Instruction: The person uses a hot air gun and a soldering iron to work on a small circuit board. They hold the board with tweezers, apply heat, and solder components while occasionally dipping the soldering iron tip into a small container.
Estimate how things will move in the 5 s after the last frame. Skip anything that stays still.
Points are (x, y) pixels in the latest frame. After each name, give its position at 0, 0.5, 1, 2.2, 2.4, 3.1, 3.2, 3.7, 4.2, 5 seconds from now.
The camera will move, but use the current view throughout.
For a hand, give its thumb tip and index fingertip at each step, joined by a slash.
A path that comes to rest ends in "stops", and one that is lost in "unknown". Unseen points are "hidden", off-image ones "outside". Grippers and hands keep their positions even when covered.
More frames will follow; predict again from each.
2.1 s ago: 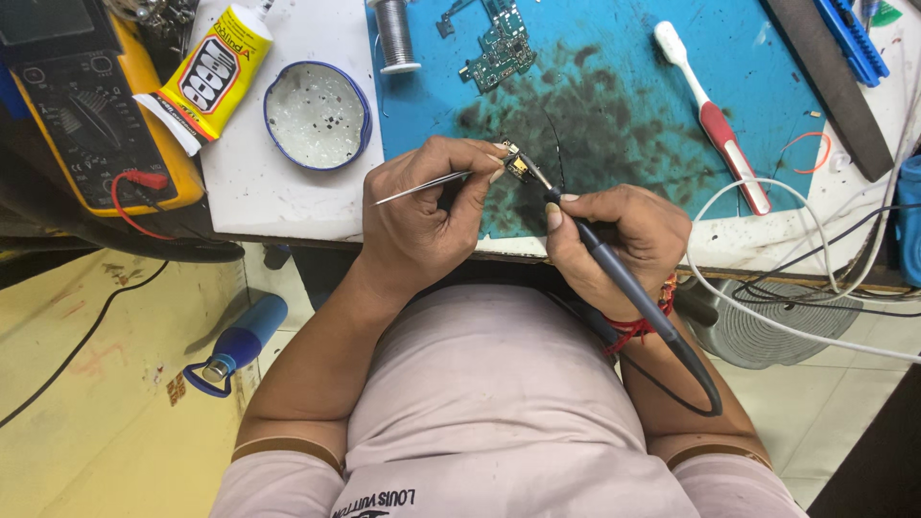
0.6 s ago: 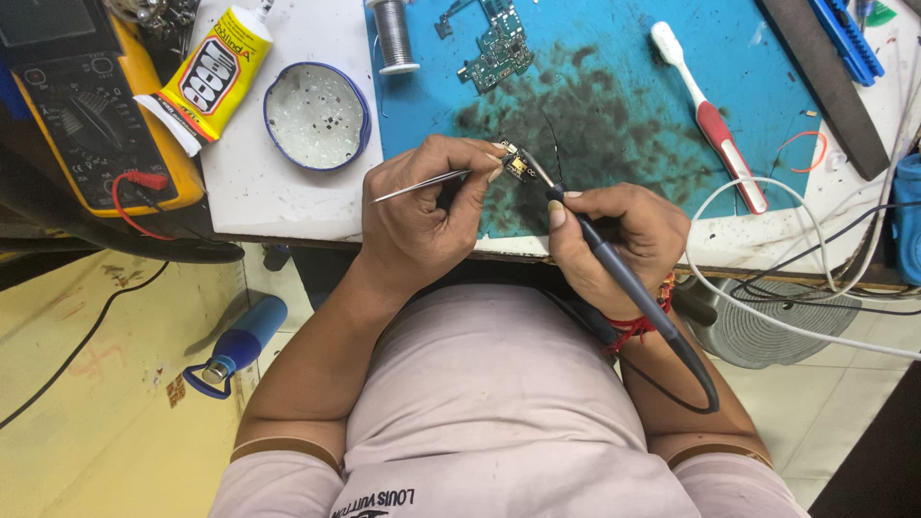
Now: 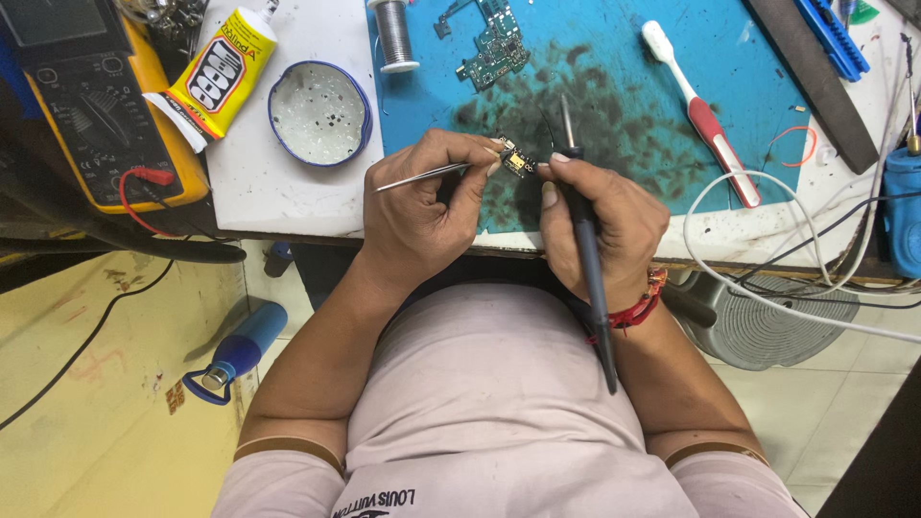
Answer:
dark-handled soldering iron: (587, 242) (581, 240) (575, 241) (555, 213) (537, 205) (606, 211) (613, 227) (615, 262) (610, 261) (607, 267)
metal tweezers: (430, 174) (431, 173) (434, 174) (386, 153) (377, 154) (403, 159) (406, 160) (417, 164) (415, 168) (414, 226)
small black circuit board with gold connector: (515, 160) (517, 160) (517, 160) (503, 154) (497, 152) (493, 160) (494, 161) (500, 158) (500, 160) (492, 167)
left hand: (496, 157)/(483, 156) (497, 155)/(485, 154) (494, 158)/(483, 154) (455, 145)/(434, 134) (445, 144)/(422, 130) (476, 150)/(463, 143) (479, 151)/(467, 147) (487, 157)/(473, 153) (489, 159)/(474, 155) (479, 190)/(465, 188)
right hand: (557, 185)/(562, 161) (555, 188)/(556, 158) (552, 190)/(556, 159) (525, 183)/(522, 124) (494, 176)/(504, 108) (568, 173)/(609, 115) (577, 178)/(600, 143) (554, 204)/(573, 205) (550, 208)/(572, 208) (543, 210)/(567, 211)

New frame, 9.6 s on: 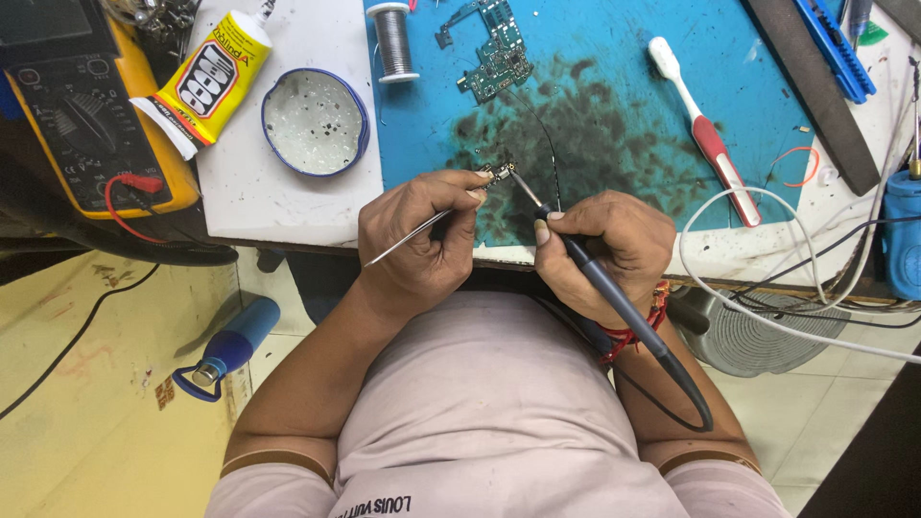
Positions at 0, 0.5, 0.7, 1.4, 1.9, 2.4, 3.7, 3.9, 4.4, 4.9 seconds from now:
metal tweezers: (412, 235) (413, 231) (412, 230) (419, 213) (420, 219) (419, 219) (409, 227) (409, 227) (406, 232) (388, 218)
left hand: (483, 195)/(466, 197) (482, 196)/(465, 195) (481, 195)/(465, 193) (488, 187)/(473, 184) (490, 188)/(474, 186) (490, 188)/(474, 187) (478, 196)/(462, 196) (480, 194)/(465, 194) (480, 197)/(463, 194) (466, 187)/(440, 180)

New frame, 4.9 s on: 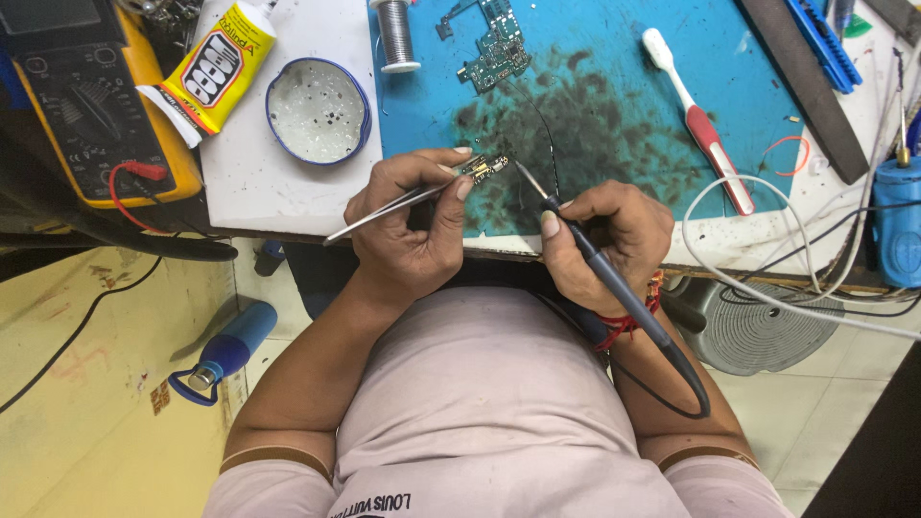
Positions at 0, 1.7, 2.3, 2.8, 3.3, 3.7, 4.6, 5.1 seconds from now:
metal tweezers: (389, 210) (353, 247) (650, 216) (553, 198) (569, 199) (577, 207) (502, 264) (607, 230)
small black circuit board with gold connector: (484, 168) hidden (487, 158) (505, 171) stops
black and yellow hot air gun: hidden hidden hidden hidden (11, 117) outside (473, 183) (277, 219)
left hand: (465, 180)/(440, 172) (422, 253)/(407, 241) (473, 191)/(460, 145) (424, 219)/(404, 190) (102, 173)/(33, 160) (18, 191)/outside (459, 312)/(429, 272) (295, 232)/(283, 181)

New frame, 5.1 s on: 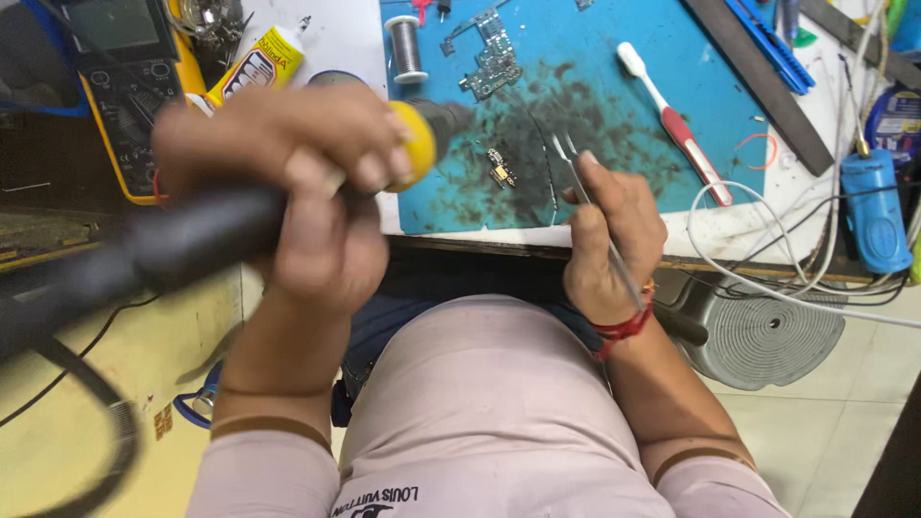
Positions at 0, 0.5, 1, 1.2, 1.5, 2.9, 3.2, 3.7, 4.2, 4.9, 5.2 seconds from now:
metal tweezers: (599, 223) (572, 222) stops
black and yellow hot air gun: (309, 180) (451, 75) (452, 78) stops
left hand: (326, 185)/(314, 153) outside/(457, 30) outside/(462, 50) outside/(463, 54) outside/(460, 46) outside/(468, 45) outside/(468, 40) outside/(469, 43) outside/(471, 39) outside/(471, 44) outside/(471, 48)
right hand: (586, 209)/(586, 164) (539, 198)/(549, 184) (538, 202)/(551, 196) stops

